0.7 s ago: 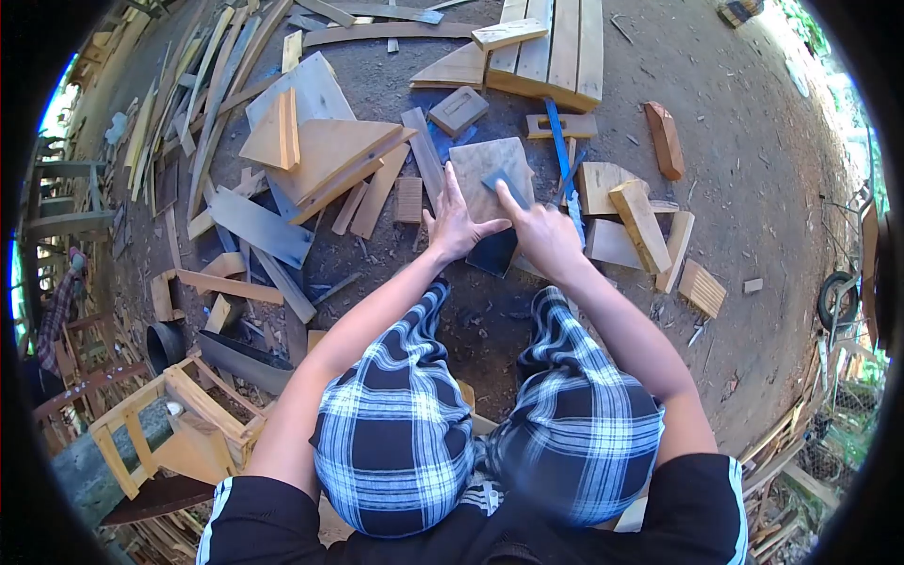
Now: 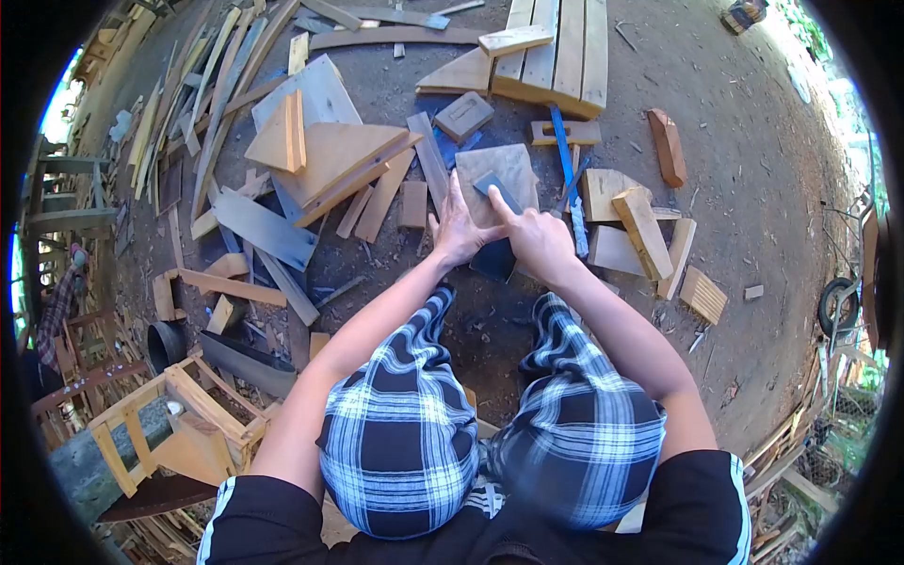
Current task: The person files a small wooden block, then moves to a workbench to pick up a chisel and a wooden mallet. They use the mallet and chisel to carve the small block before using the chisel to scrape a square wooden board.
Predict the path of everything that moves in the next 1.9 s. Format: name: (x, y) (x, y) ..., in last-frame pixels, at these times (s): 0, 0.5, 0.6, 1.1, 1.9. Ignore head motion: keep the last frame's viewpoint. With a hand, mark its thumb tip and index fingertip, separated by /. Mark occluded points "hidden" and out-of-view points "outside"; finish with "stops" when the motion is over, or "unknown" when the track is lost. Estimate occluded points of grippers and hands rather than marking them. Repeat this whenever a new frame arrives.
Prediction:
blue-gray sandpaper piece: (493, 188) (486, 181) (472, 162) (479, 163) (526, 194)
right hand: (517, 229)/(497, 183) (507, 218)/(486, 173) (500, 203)/(479, 159) (506, 210)/(483, 165) (551, 231)/(529, 186)

